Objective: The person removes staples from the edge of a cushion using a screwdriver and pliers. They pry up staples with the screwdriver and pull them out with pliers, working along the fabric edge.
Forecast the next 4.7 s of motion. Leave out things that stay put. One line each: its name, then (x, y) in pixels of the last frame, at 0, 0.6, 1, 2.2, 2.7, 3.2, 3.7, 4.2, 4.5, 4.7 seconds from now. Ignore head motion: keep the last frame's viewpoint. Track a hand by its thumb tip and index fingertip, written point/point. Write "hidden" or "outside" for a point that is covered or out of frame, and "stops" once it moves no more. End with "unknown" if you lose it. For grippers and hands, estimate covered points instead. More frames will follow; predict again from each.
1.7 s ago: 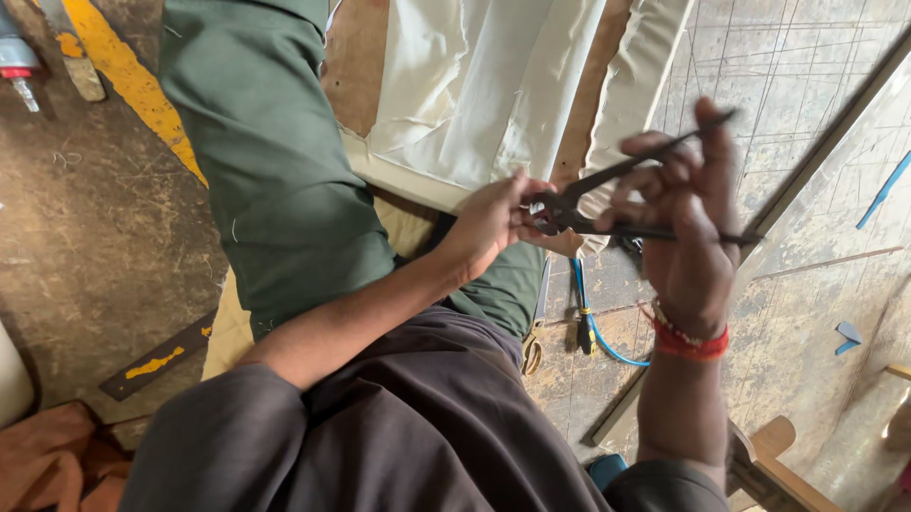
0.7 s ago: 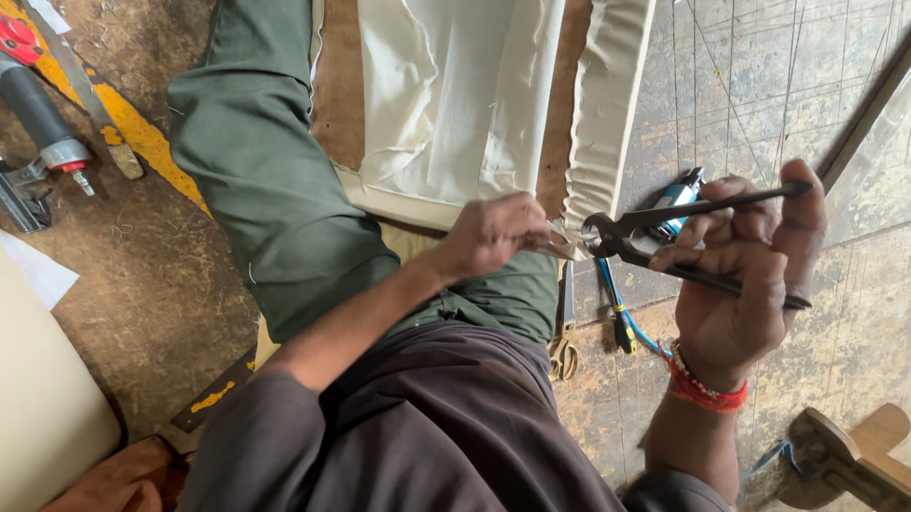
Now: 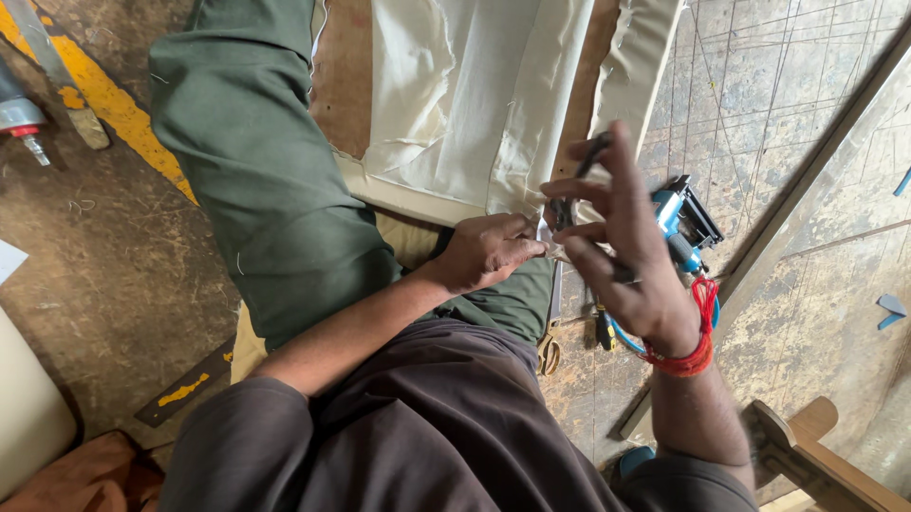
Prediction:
black metal pincer pliers: (581, 206) (533, 189) (591, 163) (600, 323) (596, 349) stops
cream upholstered cushion with wooden backing: (481, 107) (479, 103) (477, 108) (524, 110) (513, 99) (542, 95) (529, 85) (526, 112) (507, 103) (505, 111)
left hand: (530, 255)/(541, 247) (534, 249)/(541, 233) (530, 257)/(532, 248) (508, 236)/(514, 173) (551, 257)/(559, 251) (558, 243)/(575, 234) (565, 250)/(568, 238) (562, 255)/(560, 248) (556, 256)/(567, 231) (553, 260)/(564, 241)
right hand: (566, 236)/(609, 126) (527, 176)/(524, 198) (643, 36)/(622, 77) (568, 314)/(586, 322) (531, 352)/(542, 345) (528, 361)/(535, 362) (556, 345)/(571, 330) (579, 313)/(583, 307) (604, 334)/(618, 327) (598, 345)/(612, 340)

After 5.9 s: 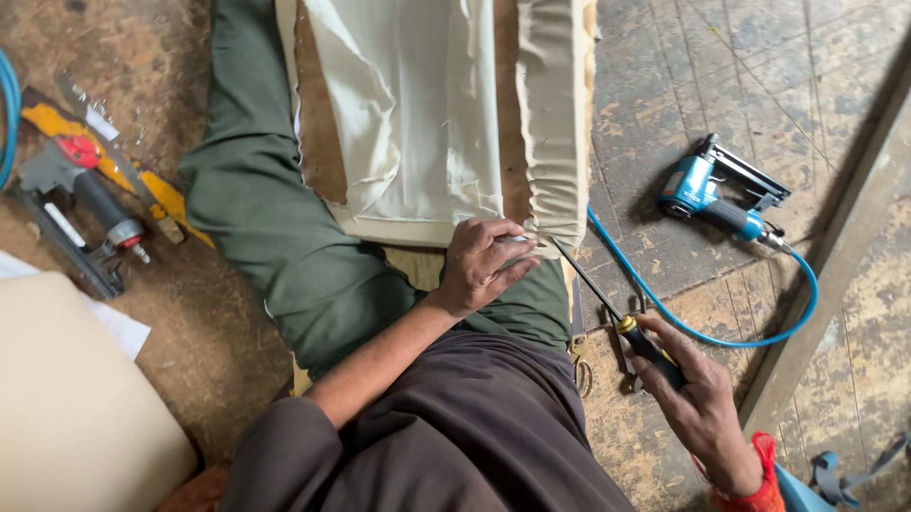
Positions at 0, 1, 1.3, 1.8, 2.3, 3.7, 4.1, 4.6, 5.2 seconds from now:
black and yellow screwdriver: (626, 326) (587, 288) (593, 254) (594, 197) (606, 171) (610, 214) (619, 233) (612, 257) (610, 257)
right hand: (636, 363)/(641, 319) (649, 342)/(650, 298) (653, 337)/(649, 299) (676, 333)/(658, 277) (681, 321)/(667, 272) (662, 345)/(664, 303) (672, 347)/(676, 307) (685, 313)/(651, 294) (664, 365)/(665, 317)

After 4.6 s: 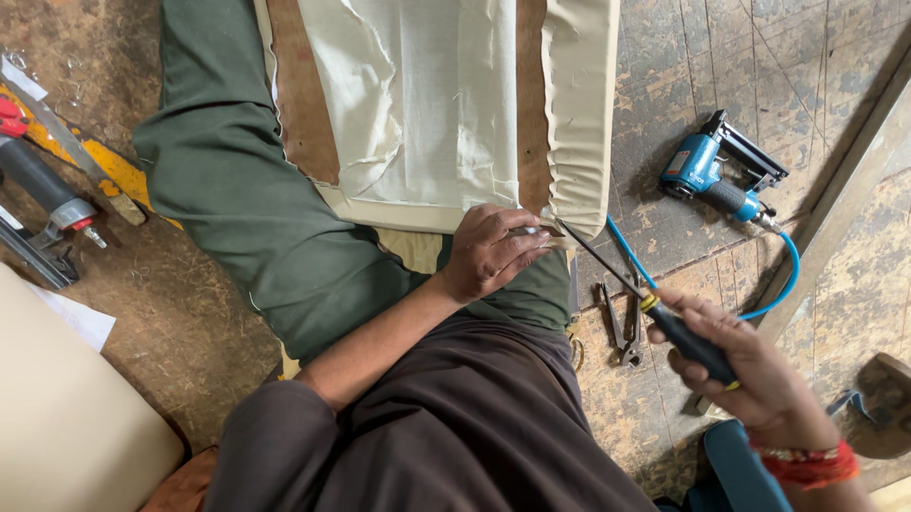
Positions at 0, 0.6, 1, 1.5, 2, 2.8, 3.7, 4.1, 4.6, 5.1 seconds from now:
black and yellow screwdriver: (649, 303) (656, 320) (665, 322) (667, 320) (654, 317) (649, 305) (663, 285) (665, 281) (671, 288) (655, 277)
cream upholstered cushion with wooden backing: (444, 111) (444, 108) (435, 110) (436, 111) (441, 107) (441, 109) (440, 108) (439, 129) stops
left hand: (543, 254)/(544, 237) (543, 258)/(543, 241) (542, 254)/(543, 239) (553, 232)/(541, 222) (552, 272)/(543, 255) (550, 269)/(542, 257) (557, 262)/(548, 249) (639, 318)/(647, 250) (671, 311)/(690, 256) (665, 301)/(680, 253)
right hand: (691, 307)/(656, 285) (672, 363)/(674, 316) (677, 368)/(679, 320) (682, 365)/(687, 321) (670, 361)/(670, 314) (667, 350)/(666, 301) (702, 343)/(678, 286) (691, 329)/(682, 284) (702, 332)/(688, 282) (693, 327)/(673, 282)

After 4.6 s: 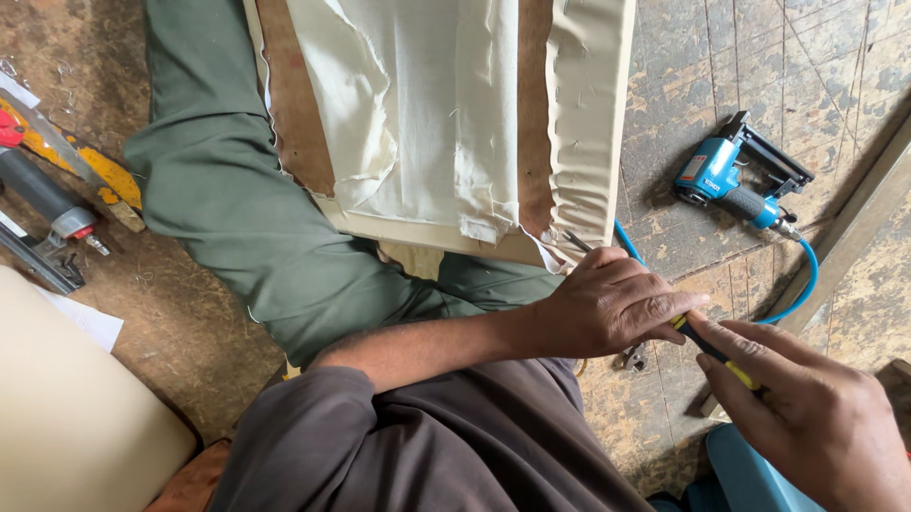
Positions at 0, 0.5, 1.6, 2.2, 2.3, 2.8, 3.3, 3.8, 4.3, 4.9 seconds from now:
black and yellow screwdriver: (679, 323) (664, 308) (647, 335) (658, 342) (659, 339) (664, 290) (664, 311) (648, 333) (639, 343) (652, 351)
left hand: (677, 345)/(704, 294) (672, 334)/(692, 287) (648, 377)/(656, 327) (655, 370)/(680, 330) (659, 367)/(678, 328) (670, 313)/(675, 276) (655, 327)/(667, 294) (641, 363)/(656, 319) (656, 338)/(638, 318) (660, 353)/(644, 330)
right hand: (708, 371)/(698, 317) (699, 364)/(682, 314) (659, 358)/(653, 334) (677, 370)/(673, 341) (686, 366)/(671, 342) (693, 315)/(691, 289) (681, 336)/(683, 299) (665, 376)/(672, 320) (657, 351)/(645, 364) (664, 370)/(664, 337)

